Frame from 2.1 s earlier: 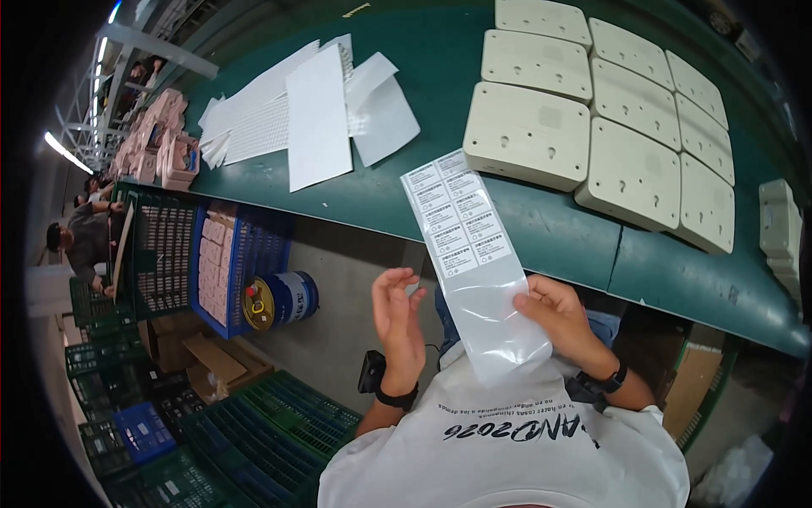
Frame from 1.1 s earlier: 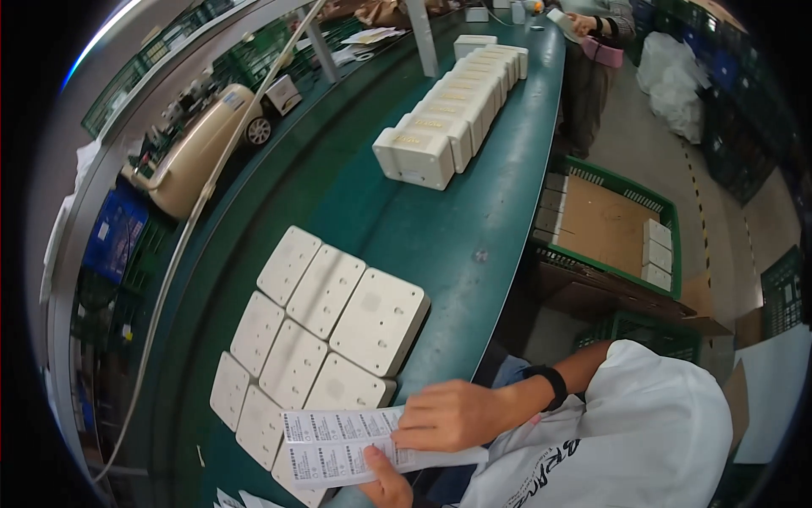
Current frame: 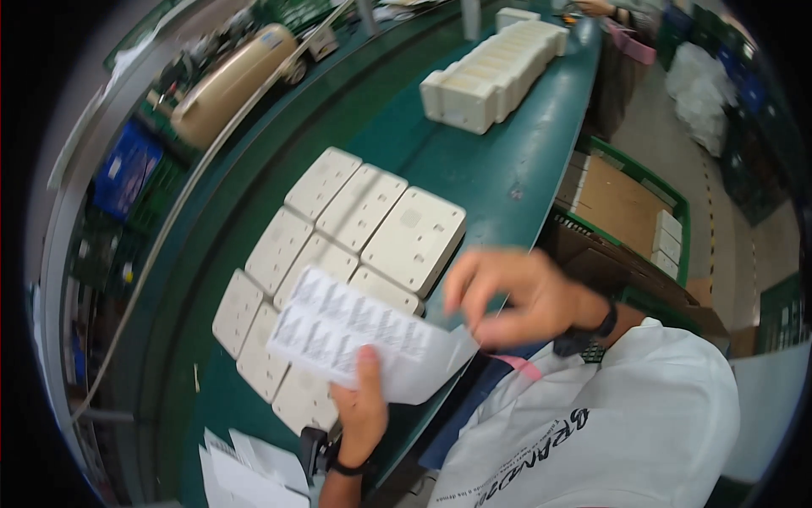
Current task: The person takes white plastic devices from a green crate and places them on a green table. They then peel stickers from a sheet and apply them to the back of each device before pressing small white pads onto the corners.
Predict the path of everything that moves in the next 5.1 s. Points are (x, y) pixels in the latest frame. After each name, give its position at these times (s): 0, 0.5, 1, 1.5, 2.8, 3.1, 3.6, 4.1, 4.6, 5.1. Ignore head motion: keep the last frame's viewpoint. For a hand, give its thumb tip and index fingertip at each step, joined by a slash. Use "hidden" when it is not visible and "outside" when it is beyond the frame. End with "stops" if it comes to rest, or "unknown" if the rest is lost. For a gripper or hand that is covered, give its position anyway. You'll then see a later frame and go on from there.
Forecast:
sticker sheet: (368, 340) (509, 386) (516, 388) (517, 391) (521, 394) (521, 395) (521, 394) (521, 394) (521, 394) (496, 376)
left hand: (372, 354)/(374, 332) (486, 409)/(494, 392) (491, 415)/(497, 394) (490, 414)/(496, 395) (488, 415)/(495, 396) (488, 415)/(495, 396) (488, 415)/(495, 396) (489, 416)/(495, 396) (488, 413)/(494, 396) (493, 404)/(496, 389)
right hand: (475, 331)/(476, 323) (429, 222)/(430, 218) (426, 231)/(416, 213) (427, 234)/(418, 217) unknown

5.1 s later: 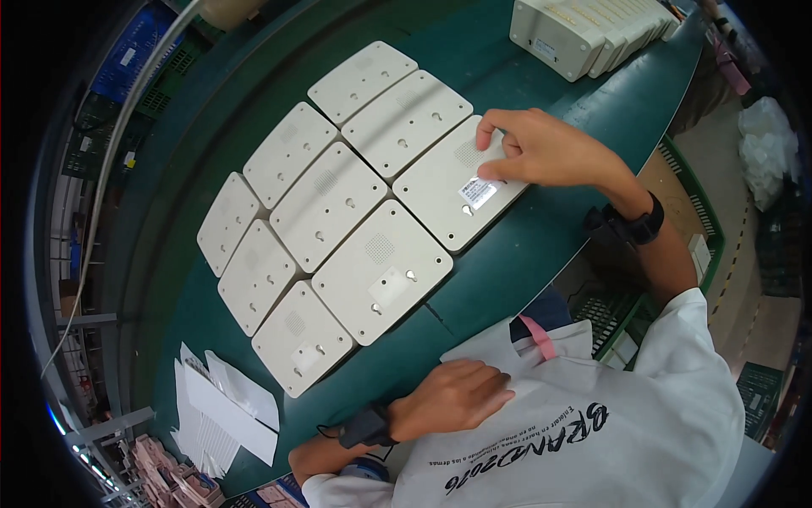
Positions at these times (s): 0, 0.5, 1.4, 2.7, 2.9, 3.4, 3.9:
sticker sheet: (507, 362) (403, 366) (409, 367) (389, 381) stops
white printed sticker: hidden hidden (470, 366) (405, 282) stops
left hand: (494, 391)/(503, 376) (405, 381)/(406, 347) (398, 390)/(377, 359) (366, 402)/(344, 373) unknown
right hand: (490, 169)/(496, 147) (470, 356)/(451, 345) (446, 365)/(440, 364) (405, 270)/(395, 245) stops

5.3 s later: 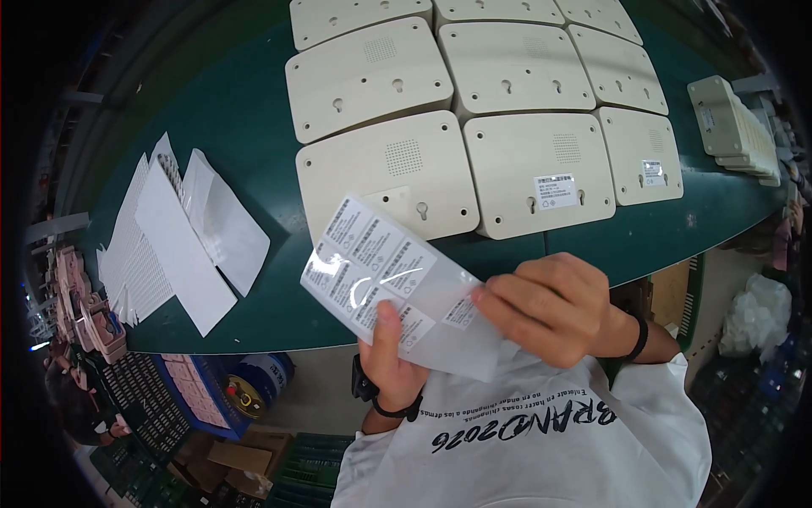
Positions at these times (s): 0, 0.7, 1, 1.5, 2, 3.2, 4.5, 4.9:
sticker sheet: (409, 292) (339, 307) (340, 309) (340, 309) (340, 307) (337, 301) (366, 288) (405, 260)
white printed sticker: (464, 309) (388, 208) stops
left hand: (382, 314)/(391, 263) (295, 327)/(297, 281) (296, 329)/(298, 282) (296, 329)/(300, 283) (297, 329)/(298, 284) (301, 319)/(293, 272) (371, 294)/(391, 263) (371, 257)/(407, 220)
right hand: (500, 296)/(493, 289) (412, 193)/(409, 155) (413, 196)/(409, 155) (410, 195)/(409, 162) (411, 197)/(408, 166) (426, 185)/(410, 165) (418, 291)/(395, 286) (465, 324)/(437, 322)

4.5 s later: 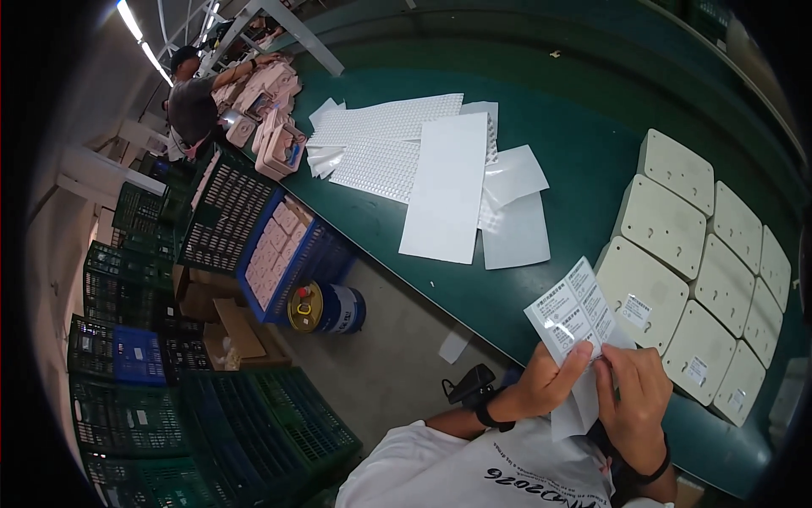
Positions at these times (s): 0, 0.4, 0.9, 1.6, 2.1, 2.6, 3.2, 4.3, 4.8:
sticker sheet: (581, 340) (607, 344) (641, 351) (655, 362) (634, 408) (630, 339) (636, 311) stops
white printed sticker: hidden hidden hidden (655, 376) (740, 379) (668, 242) (665, 244) stops
white printed sticker: hidden hidden (700, 342) (737, 341) (761, 339) (701, 184) (696, 186) stops
left hand: (581, 346)/(600, 339) (599, 326)/(623, 323) (628, 371)/(646, 364) (635, 359)/(650, 341) (617, 396)/(633, 379) (611, 282)/(641, 273) (619, 277)/(627, 260) (619, 279)/(625, 261) (612, 267)/(626, 267)
right hand: (607, 367)/(611, 353) (611, 405)/(617, 388) (640, 393)/(703, 358) (659, 385)/(694, 381) (740, 394)/(768, 349) (685, 241)/(702, 201) (678, 251)/(701, 202) stops

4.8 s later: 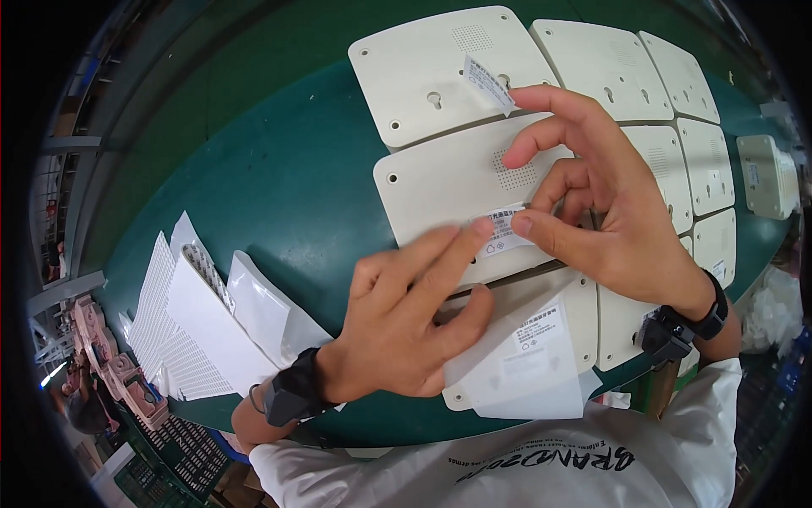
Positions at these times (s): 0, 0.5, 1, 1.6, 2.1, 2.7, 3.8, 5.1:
sticker sheet: (524, 359) (512, 358) (517, 353) (527, 265) (525, 266) (528, 266) (561, 261) (643, 315)
white printed sticker: (488, 85) (483, 86) (478, 86) (463, 77) (462, 83) (462, 82) hidden (464, 81)
white printed sticker: hidden hidden hidden hidden hidden hidden (481, 42) (568, 33)
left hand: (449, 319)/(467, 299) (443, 316)/(466, 294) (452, 315)/(462, 277) (438, 201)/(448, 152) (444, 202)/(448, 156) (448, 197)/(451, 160) (425, 102)/(458, 104) (587, 193)/(588, 144)
right hand: (529, 229)/(517, 99) (539, 193)/(546, 79) (504, 82)/(500, 63) (472, 63)/(479, 63) (473, 70)/(480, 70) (471, 72)/(478, 70) (538, 95)/(527, 55) (602, 163)/(647, 81)

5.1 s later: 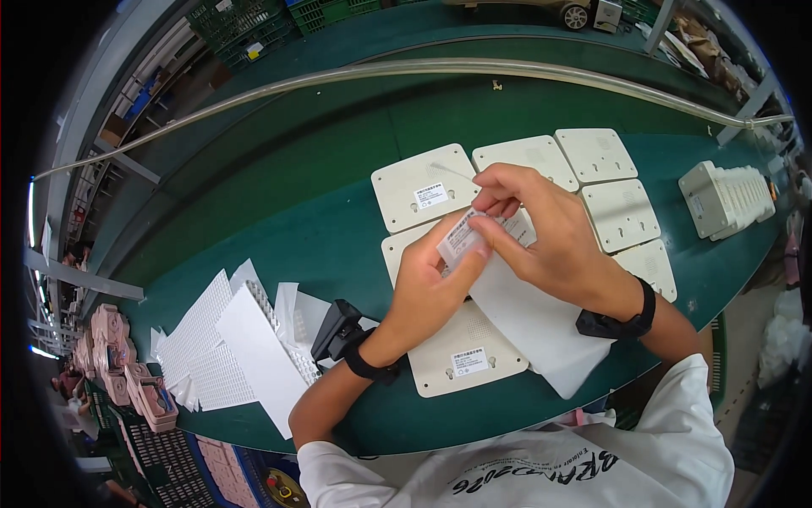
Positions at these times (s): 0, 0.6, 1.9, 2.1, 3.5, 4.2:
sticker sheet: (530, 305) (507, 340) (496, 326) (508, 305) (513, 310) (512, 312)
white printed sticker: (461, 237) (488, 263) (542, 176) (538, 176) hidden hidden
white printed sticker: (452, 171) (478, 204) (526, 128) (531, 126) (528, 134) (525, 136)
left hand: (476, 241)/(485, 219) (484, 262)/(488, 237) (495, 256)/(510, 236) (504, 245)/(518, 220) (496, 254)/(513, 222) (496, 257)/(513, 225)
right hand: (483, 226)/(483, 182) (525, 271)/(516, 197) (549, 161)/(538, 134) (547, 163)/(540, 138) (538, 169)/(539, 147) (537, 171)/(537, 150)

